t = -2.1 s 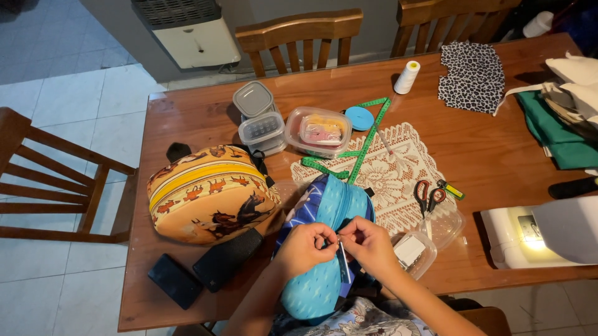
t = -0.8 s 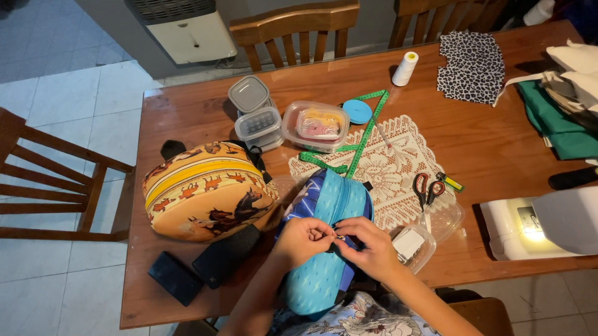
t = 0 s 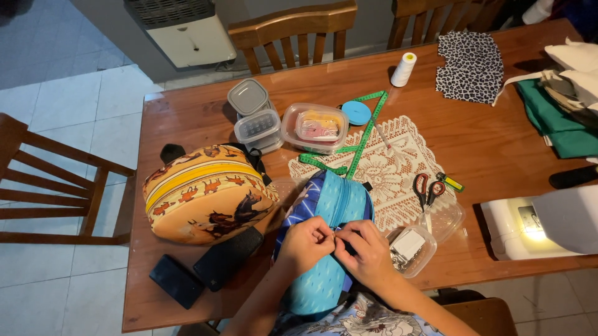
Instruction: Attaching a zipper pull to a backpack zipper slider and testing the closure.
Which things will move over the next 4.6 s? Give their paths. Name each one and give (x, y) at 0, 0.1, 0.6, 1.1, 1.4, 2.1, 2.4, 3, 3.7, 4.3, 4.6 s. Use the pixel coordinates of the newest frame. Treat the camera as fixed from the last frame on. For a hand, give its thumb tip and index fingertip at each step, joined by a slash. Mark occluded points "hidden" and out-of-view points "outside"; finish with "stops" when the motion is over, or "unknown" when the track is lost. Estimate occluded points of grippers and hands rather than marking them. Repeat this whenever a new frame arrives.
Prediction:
right hand: (337, 236)/(339, 235) (337, 236)/(339, 234) (334, 237)/(342, 235) (340, 240)/(335, 223) (339, 237)/(341, 234) (338, 241)/(346, 237) (350, 234)/(353, 236) (348, 240)/(349, 243) (345, 242)/(348, 246) (341, 245)/(352, 251) (346, 241)/(353, 247)

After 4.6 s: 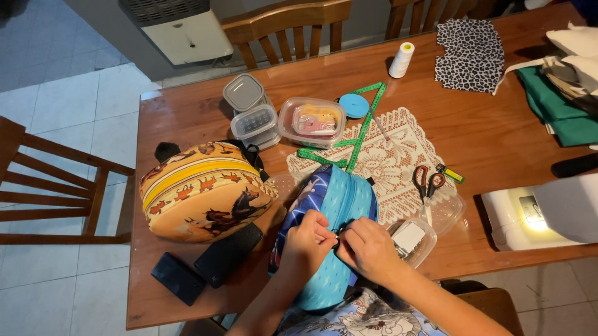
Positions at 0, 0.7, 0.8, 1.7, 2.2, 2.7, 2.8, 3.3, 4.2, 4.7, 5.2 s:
blue Sonic backpack: (326, 237) (327, 236) (327, 235) (328, 234) (327, 236) (330, 235) (330, 235) (330, 234) (336, 220) (454, 46) (476, 92)
blue zipper pull tag: hidden hidden (354, 247) (360, 247) (357, 252) (360, 247) (363, 250) (361, 251) (357, 261) hidden hidden
left hand: (332, 241)/(326, 228) (340, 234)/(333, 233) (338, 232)/(331, 230) (342, 233)/(339, 231) (341, 239)/(336, 236) (344, 241)/(346, 233) (345, 240)/(344, 238) (338, 245)/(340, 244) (338, 201)/(328, 207) (348, 241)/(345, 233) unknown
right hand: (343, 235)/(350, 241) (344, 233)/(347, 228) (345, 230)/(355, 234) (350, 234)/(358, 239) (352, 236)/(355, 239) (361, 232)/(361, 239) (360, 238)/(357, 235) (355, 255)/(359, 237) (363, 192)/(365, 200) (582, 20)/(572, 18) (535, 88)/(539, 80)

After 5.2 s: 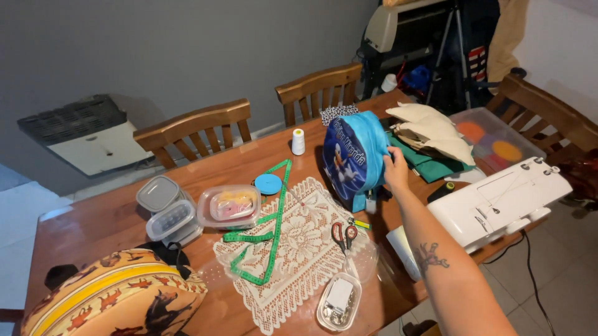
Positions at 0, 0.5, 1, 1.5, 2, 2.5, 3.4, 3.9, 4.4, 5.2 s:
blue Sonic backpack: (355, 161) (352, 160) (342, 160) (344, 160) (332, 163) (307, 206) (305, 233) (311, 236) (275, 252) (319, 239)
blue zipper pull tag: hidden (356, 216) (337, 204) (335, 208) (349, 222) (322, 279) (307, 314) (306, 315) outside (316, 312)
right hand: (386, 153)/(386, 148) (377, 151)/(381, 147) (356, 160)/(362, 157) (362, 158)/(366, 156) (369, 149)/(370, 150) (341, 201)/(341, 199) (310, 306)/(311, 301) (341, 239)/(348, 241) (312, 280)/(311, 259) (351, 298)/(351, 288)

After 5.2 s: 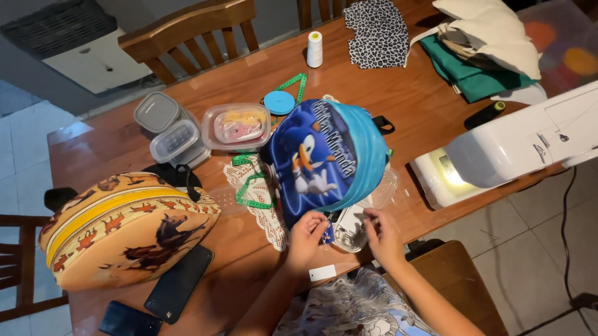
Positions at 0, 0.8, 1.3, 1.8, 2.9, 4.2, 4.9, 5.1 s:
orange horse-print tag with white back: (322, 273) (326, 270) (321, 259) (308, 252) (317, 238) (302, 241) (300, 247) (299, 248)
small metal keyring clasp: hidden hidden (365, 233) (372, 228) hidden (340, 223) (331, 224) (330, 225)
left hand: (326, 222)/(325, 218) (329, 277)/(327, 263) (322, 261)/(322, 260) (307, 241)/(321, 240) (310, 239)/(311, 235) (312, 259)/(317, 226) (304, 275)/(314, 226) (302, 277)/(313, 228)
right hand: (364, 220)/(365, 210) (348, 236)/(357, 239) (352, 241)/(355, 241) (360, 231)/(361, 234) (337, 234)/(333, 239) (343, 223)/(328, 222) (339, 230)/(327, 228) (339, 230)/(327, 228)

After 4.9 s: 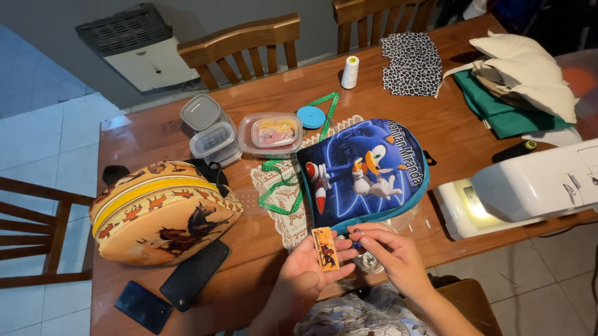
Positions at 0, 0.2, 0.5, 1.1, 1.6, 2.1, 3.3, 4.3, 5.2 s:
orange horse-print tag with white back: (325, 249) (324, 249) (323, 250) (313, 251) (317, 258) (315, 257) (301, 249) (309, 254) (301, 243)
small metal keyring clasp: (355, 233) (354, 234) (355, 235) (346, 249) (343, 254) (337, 256) (326, 251) (329, 259) (327, 253)
left hand: (324, 277)/(337, 234) (323, 279)/(337, 234) (322, 279)/(335, 235) (333, 260)/(329, 242) (335, 265)/(336, 252) (332, 267)/(327, 252) (322, 253)/(310, 243) (325, 270)/(318, 258) (318, 247)/(310, 240)
right hand: (363, 240)/(350, 236) (363, 240)/(350, 236) (362, 242)/(349, 239) (350, 261)/(348, 254) (345, 271)/(350, 242) (341, 269)/(339, 254) (328, 253)/(329, 246) (328, 266)/(329, 257) (315, 255)/(312, 233)

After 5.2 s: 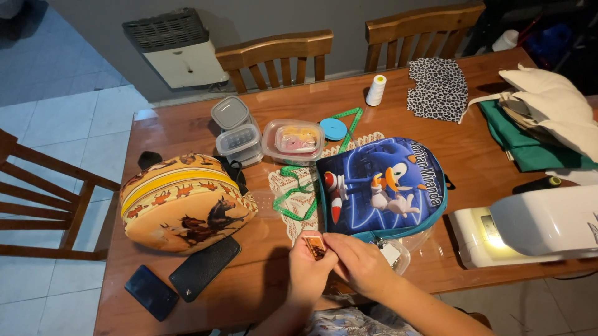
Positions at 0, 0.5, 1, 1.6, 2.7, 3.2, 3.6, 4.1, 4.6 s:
orange horse-print tag with white back: (315, 246) (313, 244) (315, 246) (313, 245) (324, 254) (324, 271) (328, 281) (329, 285) (333, 282)
small metal keyring clasp: (341, 258) (340, 255) (339, 252) (333, 246) (333, 246) (333, 260) (334, 275) stops
left hand: (331, 252)/(324, 244) (327, 247)/(322, 242) (331, 247)/(326, 238) (327, 245)/(324, 236) (330, 257)/(329, 250) (331, 275)/(321, 277) (329, 284)/(318, 282) (336, 291)/(325, 282) (347, 283)/(328, 281)
right hand: (329, 258)/(328, 236) (330, 253)/(332, 239) (333, 252)/(339, 248) (332, 243)/(337, 242) (331, 254)/(341, 255) (337, 270)/(346, 270) (345, 283)/(347, 282) stops

